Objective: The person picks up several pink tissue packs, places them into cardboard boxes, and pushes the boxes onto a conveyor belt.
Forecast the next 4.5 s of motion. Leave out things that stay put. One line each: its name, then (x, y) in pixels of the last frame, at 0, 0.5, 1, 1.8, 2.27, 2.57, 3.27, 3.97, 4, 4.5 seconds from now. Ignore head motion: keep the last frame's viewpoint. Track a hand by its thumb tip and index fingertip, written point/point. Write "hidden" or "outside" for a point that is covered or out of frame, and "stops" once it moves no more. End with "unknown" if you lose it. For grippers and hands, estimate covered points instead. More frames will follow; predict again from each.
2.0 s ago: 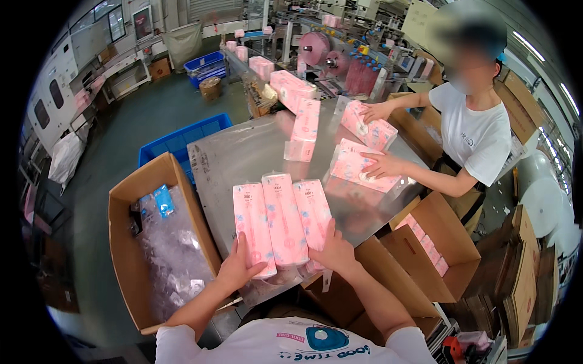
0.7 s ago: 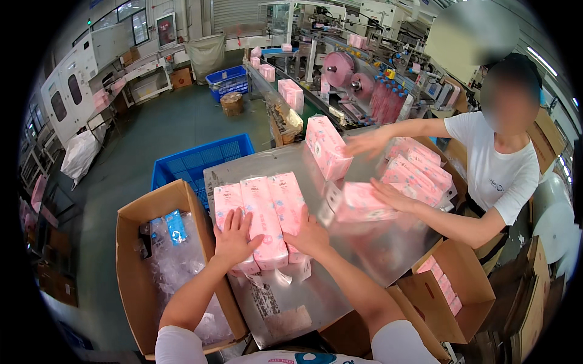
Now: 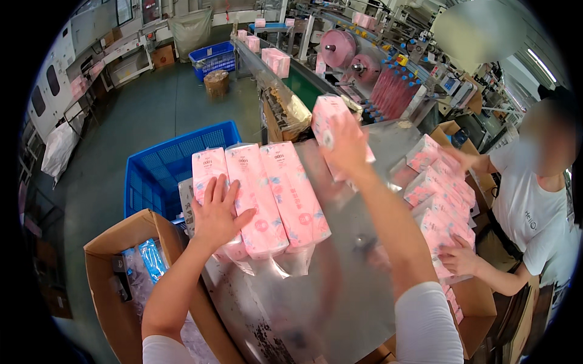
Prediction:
bunch of pink tissue packs: (256, 198) (258, 229) (260, 273) (343, 321) outside outside outside outside stops
pink tissue pack: (339, 135) (329, 212) (343, 256) (394, 303) outside outside hidden hidden hidden hidden
pink tissue pack: (276, 62) (276, 62) (331, 125) (451, 328) outside outside hidden hidden hidden hidden
cardboard box: (394, 362) (394, 362) (394, 362) (394, 362) (394, 362) (394, 362) (394, 362) (394, 362) (394, 362) outside
clear plastic piece: hidden hidden hidden hidden hidden hidden (186, 334) (189, 363) outside outside
left hand: (248, 215)/(232, 186) (251, 255)/(238, 221) (218, 277)/(210, 257) (261, 277)/(265, 271) outside/(370, 358) (346, 360)/(347, 348) (201, 327)/(186, 328) outside/(181, 339) outside/(196, 346) outside
right hand: (321, 153)/(339, 124) (326, 239)/(341, 201) (340, 142)/(360, 113) (431, 296)/(422, 292) outside outside (387, 359)/(396, 352) (379, 341)/(382, 335) (380, 342)/(382, 336) (430, 355)/(429, 350)

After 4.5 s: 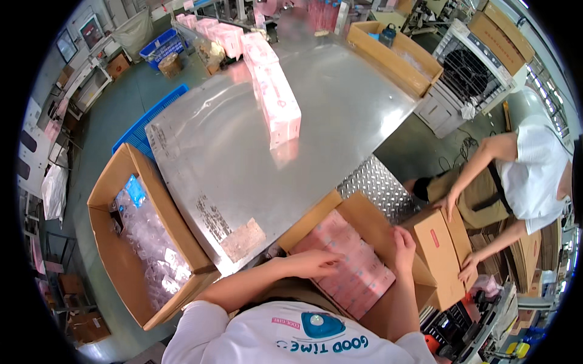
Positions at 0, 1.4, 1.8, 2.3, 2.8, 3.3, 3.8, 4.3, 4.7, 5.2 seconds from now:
bunch of pink tissue packs: (271, 89) (289, 112) (189, 149) (187, 146) (196, 149) (239, 153) (366, 261) (363, 268) (347, 272) (366, 280)
pink tissue pack: hidden (240, 38) (240, 38) (246, 126) (262, 131) (293, 159) (402, 301) (379, 293) (361, 294) (380, 297)
pink tissue pack: hidden (203, 17) (203, 17) (203, 17) (228, 61) (297, 123) (426, 318) (403, 312) (380, 312) (394, 311)
cardboard box: (355, 264) (336, 229) (336, 229) (336, 229) (336, 229) (336, 229) (336, 229) (336, 229) (336, 229) (387, 295)
left hand: (329, 270)/(337, 253) (252, 94)/(252, 89) (189, 162)/(173, 152) (185, 157)/(171, 146) (165, 155)/(170, 160) (188, 138)/(198, 145) (310, 240)/(324, 229) (340, 253)/(362, 229) (340, 249)/(357, 227) (314, 261)/(315, 260)
right hand: (395, 233)/(393, 228) (316, 104)/(331, 77) (237, 120)/(243, 96) (248, 119)/(260, 107) (272, 87)/(280, 69) (327, 137)/(321, 148) (397, 334)/(403, 320) (381, 298)/(413, 294) (382, 280)/(400, 274) (408, 327)/(406, 332)

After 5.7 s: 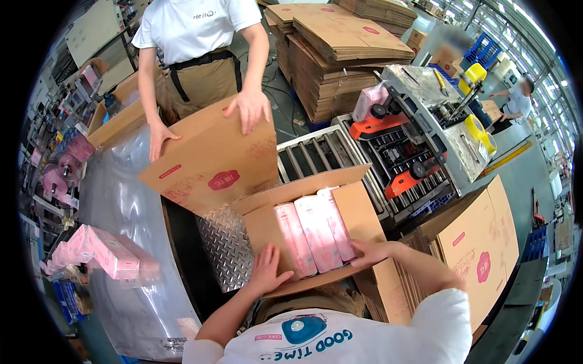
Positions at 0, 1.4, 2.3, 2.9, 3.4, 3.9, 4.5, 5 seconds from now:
cardboard box: (308, 235) (389, 130) (433, 187) hidden hidden hidden hidden hidden
cardboard box of tissue packs: hidden hidden (459, 360) (445, 342) (429, 357) (403, 361) outside outside
left hand: (287, 272)/(275, 249) (309, 160)/(296, 159) (261, 260)/(261, 258) (390, 357)/(388, 353) (354, 352)/(347, 349) (350, 340)/(345, 341) (354, 346)/(358, 350) (309, 356)/(319, 360)
right hand: (352, 266)/(353, 246) (371, 150)/(376, 140) (438, 360)/(440, 356) outside outside outside outside outside

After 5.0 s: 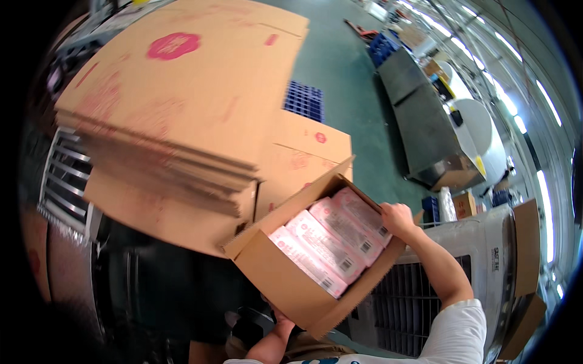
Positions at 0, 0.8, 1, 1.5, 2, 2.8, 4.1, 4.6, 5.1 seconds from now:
cardboard box of tissue packs: (323, 248) (344, 270) (321, 294) (43, 181) (39, 150) hidden (68, 65) (105, 17) (130, 8)
left hand: (277, 292)/(290, 284) (240, 315)/(246, 293) (213, 329)/(214, 302) (84, 313)/(93, 288) (81, 230)/(63, 250) (44, 226)/(44, 229) (75, 188)/(66, 205) (87, 107)/(72, 120) (124, 251)/(124, 257)
right hand: (387, 208)/(387, 209) (414, 192)/(416, 192) (410, 156)/(414, 159) (132, 82)/(134, 82) (103, 118)/(100, 109) (117, 152)/(114, 153) (92, 109)/(89, 92) (120, 59)/(120, 51) (198, 49)/(195, 31)

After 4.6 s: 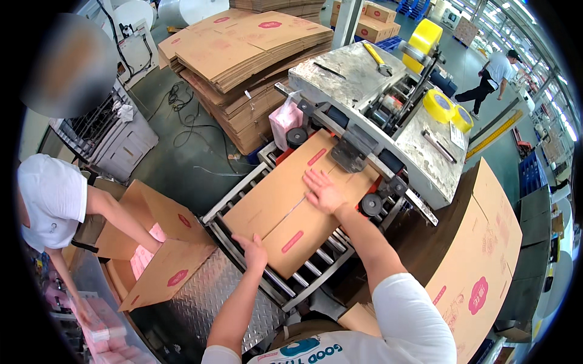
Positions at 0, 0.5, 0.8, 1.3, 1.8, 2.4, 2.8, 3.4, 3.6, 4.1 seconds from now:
cardboard box of tissue packs: (299, 202) (348, 232) (348, 232) (348, 232) (348, 232) hidden hidden hidden hidden hidden
folding cardboard box: (475, 268) (475, 268) (482, 281) hidden (231, 325) (215, 316) (247, 309) (245, 311) (223, 312) (221, 317)
left hand: (257, 235)/(234, 233) (249, 330)/(245, 328) (224, 324)/(224, 324) (213, 351)/(203, 338) outside (148, 344)/(150, 341) (225, 356)/(200, 337) (198, 345)/(187, 334) (177, 351)/(163, 340) (194, 360)/(195, 341)
right hand: (309, 194)/(309, 176) (397, 320)/(407, 283) (419, 338)/(431, 322) unknown

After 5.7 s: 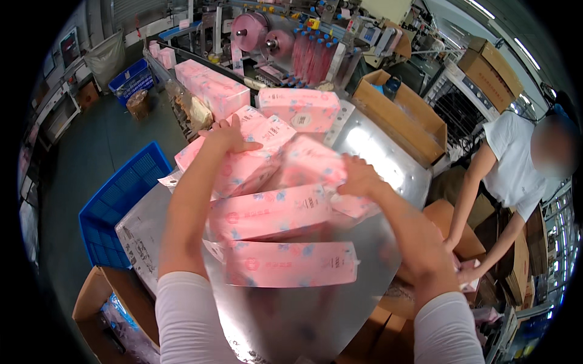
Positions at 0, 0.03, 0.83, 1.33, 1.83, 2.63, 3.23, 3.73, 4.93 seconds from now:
bunch of pink tissue packs: (269, 196) (268, 196) (285, 319) (288, 293) (443, 328) (381, 335) (374, 341) stops
pink tissue pack: (212, 87) (212, 87) (212, 87) (212, 87) (212, 87) (212, 87) (212, 87) (358, 256) (290, 253)
left hand: (259, 152)/(232, 118) (259, 158)/(234, 121) (207, 287)/(173, 228) (188, 250)/(199, 252) (290, 328)/(297, 298) (216, 338)/(204, 323) (185, 349)/(191, 349) outside (131, 355)/(118, 349)
right hand: (340, 191)/(346, 158) (351, 193)/(359, 165) (327, 314)/(370, 271) (354, 257)/(348, 254) (471, 329)/(465, 311) (394, 332)/(407, 325) (362, 319)/(370, 308) (371, 293)/(371, 266) (328, 291)/(324, 258)

